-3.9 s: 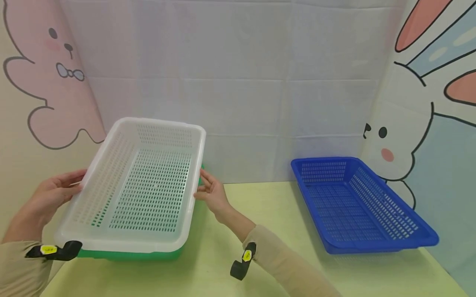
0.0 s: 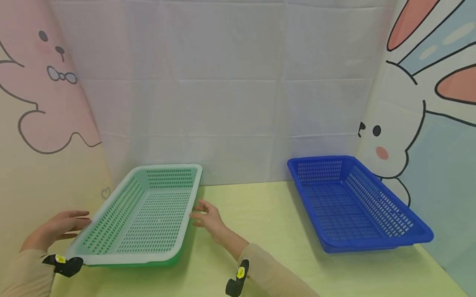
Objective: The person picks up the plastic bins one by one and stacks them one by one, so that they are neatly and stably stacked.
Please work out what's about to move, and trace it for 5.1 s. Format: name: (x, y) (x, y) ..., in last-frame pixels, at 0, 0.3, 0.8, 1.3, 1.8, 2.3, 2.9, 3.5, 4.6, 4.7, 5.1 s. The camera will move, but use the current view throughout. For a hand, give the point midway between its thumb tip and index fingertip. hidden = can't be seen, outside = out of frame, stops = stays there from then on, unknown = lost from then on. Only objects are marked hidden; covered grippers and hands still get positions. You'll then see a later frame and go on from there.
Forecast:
white plastic basket: (149, 214) (149, 214) (150, 215) (160, 214) (172, 212) (181, 210) (197, 209) (210, 208) (231, 207) stops
green plastic basket: (149, 220) (149, 220) (150, 220) (160, 220) (172, 217) (181, 216) (197, 215) (209, 214) (231, 213) stops
right hand: (193, 207) (189, 211) (190, 211) (201, 210) (213, 207) (223, 206) (240, 207) (254, 206) (276, 205) stops

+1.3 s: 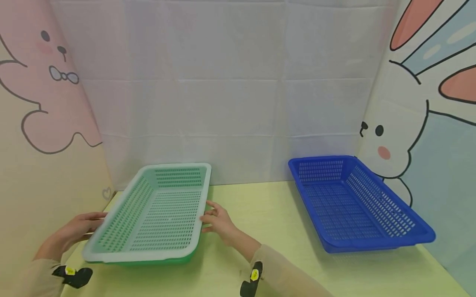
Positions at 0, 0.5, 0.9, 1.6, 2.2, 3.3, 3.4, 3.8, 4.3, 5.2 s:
white plastic basket: (161, 213) (173, 211) (181, 210) (198, 209) (210, 208) (232, 206) stops
green plastic basket: (161, 219) (173, 216) (181, 215) (198, 214) (210, 213) (232, 212) stops
right hand: (201, 209) (214, 206) (224, 206) (241, 206) (255, 206) (277, 204) (279, 204) (281, 204) (281, 203) (330, 186)

